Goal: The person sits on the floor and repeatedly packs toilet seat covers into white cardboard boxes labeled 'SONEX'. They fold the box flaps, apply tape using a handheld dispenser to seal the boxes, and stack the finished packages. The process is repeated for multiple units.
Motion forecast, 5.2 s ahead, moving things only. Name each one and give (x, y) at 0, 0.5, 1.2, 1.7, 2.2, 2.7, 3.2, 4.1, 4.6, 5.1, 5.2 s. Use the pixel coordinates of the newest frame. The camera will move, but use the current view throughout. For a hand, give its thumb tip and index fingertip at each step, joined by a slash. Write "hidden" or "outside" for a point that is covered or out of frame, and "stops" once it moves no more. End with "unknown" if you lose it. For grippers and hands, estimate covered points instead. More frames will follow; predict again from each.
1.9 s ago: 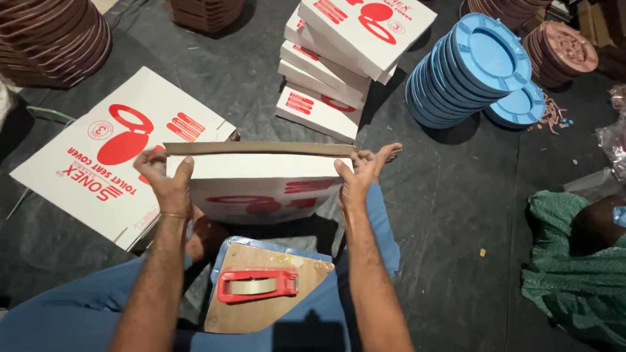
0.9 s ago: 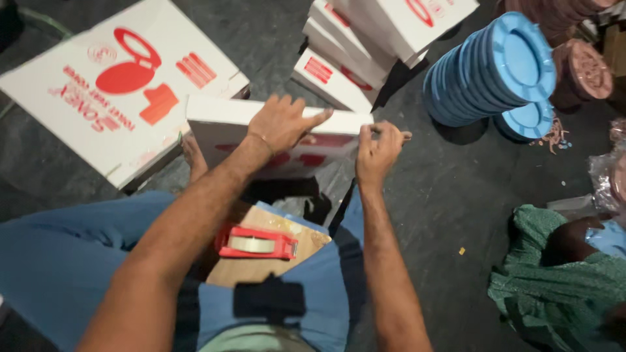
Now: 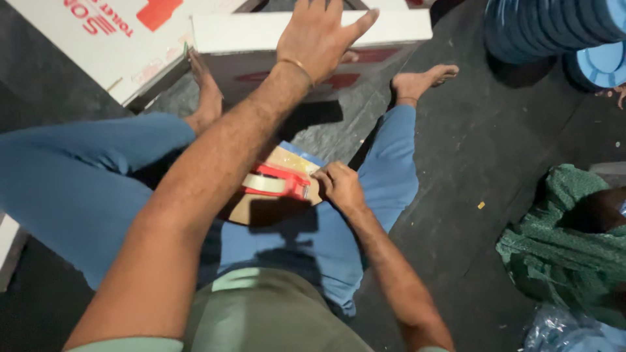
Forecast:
white SONEX cardboard box: (308, 54) (307, 61) (298, 41) (307, 40) (310, 34) (318, 32) (331, 34) outside outside stops
white SONEX cardboard box: (117, 34) (117, 34) (117, 34) (117, 34) (117, 34) (117, 34) (117, 34) (117, 34) (117, 34) outside outside
left hand: (354, 58)/(375, 9) (355, 52)/(393, 18) (300, 56)/outside (276, 49)/outside (282, 51)/outside (284, 58)/(276, 13) (313, 38)/(282, 41) (151, 104)/(147, 96) (146, 87)/(122, 88) (147, 88)/(128, 89) (145, 88)/(127, 89)
right hand: (317, 175)/(323, 176) (383, 50)/(371, 60) (311, 169)/(307, 166) (323, 185)/(331, 185) (334, 160)/(336, 160) (304, 42)/(299, 56) (309, 66)/(320, 70) outside (343, 163)/(345, 162) (339, 169)/(340, 170) (340, 168)/(340, 170)

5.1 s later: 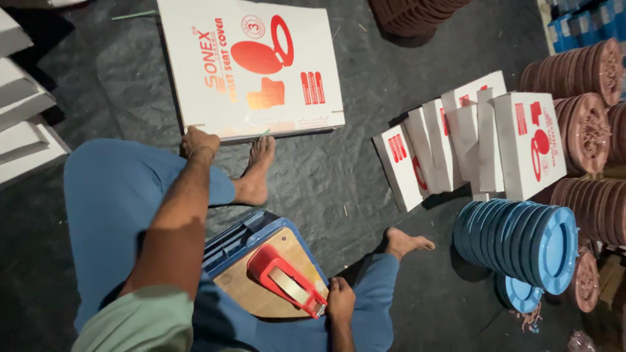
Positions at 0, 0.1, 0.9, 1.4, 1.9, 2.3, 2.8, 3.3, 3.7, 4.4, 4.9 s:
white SONEX cardboard box: (252, 66) (253, 66) (319, 77) (393, 207) (359, 212) (371, 208) (350, 204) (361, 205) (365, 200) (356, 195) (362, 198)
left hand: (213, 138)/(195, 130) (211, 137)/(194, 129) (343, 110)/(342, 111) (295, 107)/(280, 90) (390, 233)/(421, 210) (386, 237)/(409, 227) (380, 266)/(389, 270) (348, 137)/(343, 125) (333, 143)/(329, 112) (338, 132)/(329, 115) (333, 131)/(336, 133)
right hand: (335, 278)/(333, 278) (336, 278)/(333, 278) (333, 264)/(342, 262) (464, 288)/(479, 279) (406, 239)/(396, 236) (426, 228)/(420, 227) (391, 224)/(400, 223) (402, 210)/(412, 212) (448, 236)/(463, 237) (414, 239)/(428, 240) (459, 262)/(452, 244)

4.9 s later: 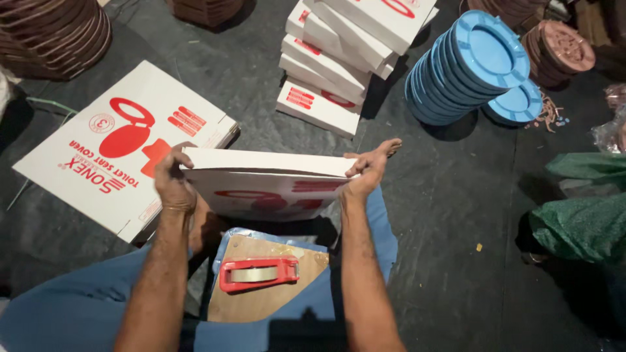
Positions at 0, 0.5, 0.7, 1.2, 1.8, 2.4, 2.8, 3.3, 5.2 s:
white SONEX cardboard box: (266, 183) (259, 187) (268, 180) (269, 175) (269, 178) (270, 177) (270, 180) (270, 182) (264, 163)
red tape dispenser: (258, 274) (258, 274) (258, 274) (258, 274) (259, 265) (261, 284) stops
left hand: (185, 160)/(192, 158) (297, 188)/(310, 157) (295, 177)/(303, 145) (295, 175)/(300, 140) (298, 181)/(304, 145) (298, 182)/(305, 147) (299, 184)/(304, 147) (300, 182)/(305, 148) (245, 177)/(224, 153)
right hand: (384, 159)/(371, 150) (342, 161)/(347, 161) (306, 226)/(309, 224) (299, 281)/(308, 277) (292, 229)/(299, 226) (314, 270)/(321, 263) (314, 272)/(323, 269) (313, 205)/(318, 206) (311, 271)/(314, 270)

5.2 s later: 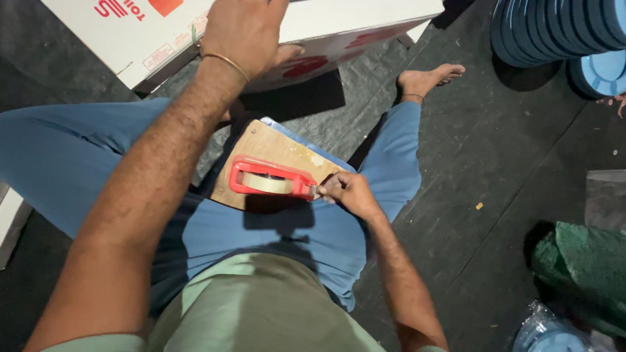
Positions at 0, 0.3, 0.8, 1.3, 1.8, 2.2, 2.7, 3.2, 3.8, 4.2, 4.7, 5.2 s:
white SONEX cardboard box: (318, 37) (330, 39) (335, 53) (337, 88) outside outside stops
white SONEX cardboard box: (137, 27) (137, 27) (137, 27) (137, 27) (137, 27) (137, 27) outside outside outside outside hidden (274, 99)
left hand: (299, 52)/(284, 1) (306, 62)/(290, 18) (314, 80)/(292, 43) (304, 68)/(294, 60) (166, 93)/(160, 86) (149, 70)/(129, 65) (155, 71)/(133, 75) (149, 58)/(133, 53) (192, 73)/(183, 60) (194, 64)/(190, 54) outside outside
right hand: (328, 187)/(332, 187) (342, 123)/(348, 123) (320, 68)/(326, 83) (343, 105)/(348, 63) outside (436, 121)/(440, 113) (400, 187)/(410, 184) (396, 183)/(409, 180) (408, 196)/(419, 195) (399, 186)/(408, 184) (375, 175)/(384, 170) (436, 150)/(464, 129)

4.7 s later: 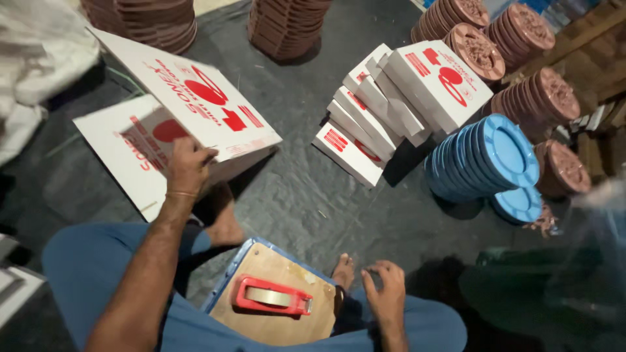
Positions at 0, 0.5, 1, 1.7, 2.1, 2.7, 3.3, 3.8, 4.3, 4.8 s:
white SONEX cardboard box: (191, 96) (304, 190) (341, 215) (331, 217) (332, 210) (331, 221) (329, 227) (334, 220) (341, 226) (331, 214)
left hand: (212, 160)/(214, 153) (128, 96)/(134, 98) (303, 201)/(295, 179) (340, 218)/(355, 193) (337, 222)/(344, 216) (306, 194)/(291, 175) (294, 183)/(281, 154) (295, 166)/(279, 145) (276, 163)/(285, 162) (348, 232)/(369, 197)
right hand: (365, 275)/(371, 270) (404, 245)/(417, 229) (351, 221)/(357, 214) (359, 208)/(357, 206) (362, 205)/(364, 198) (344, 194)/(348, 191) (375, 197)/(389, 188) (393, 211)/(406, 205) (397, 204)/(405, 203) (396, 189)/(396, 191)

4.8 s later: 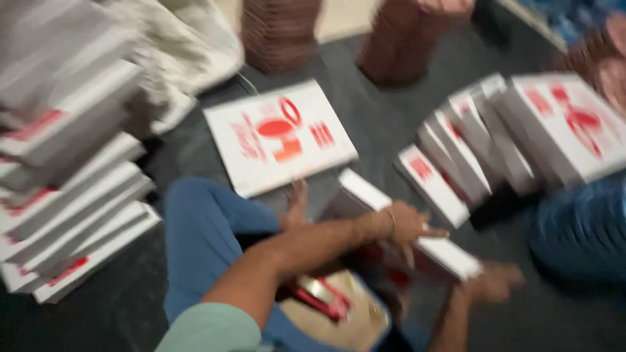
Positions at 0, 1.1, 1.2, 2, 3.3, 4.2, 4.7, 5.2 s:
white SONEX cardboard box: (396, 240) hidden hidden (390, 220) (395, 216) (404, 225) (389, 244) (395, 230)
right hand: (474, 233)/(475, 236) (355, 329)/(362, 332) (360, 318)/(366, 319) (425, 232)/(424, 246) (364, 326)/(370, 333) (386, 233)/(384, 240) (384, 258)/(399, 257) (396, 260)/(407, 229)

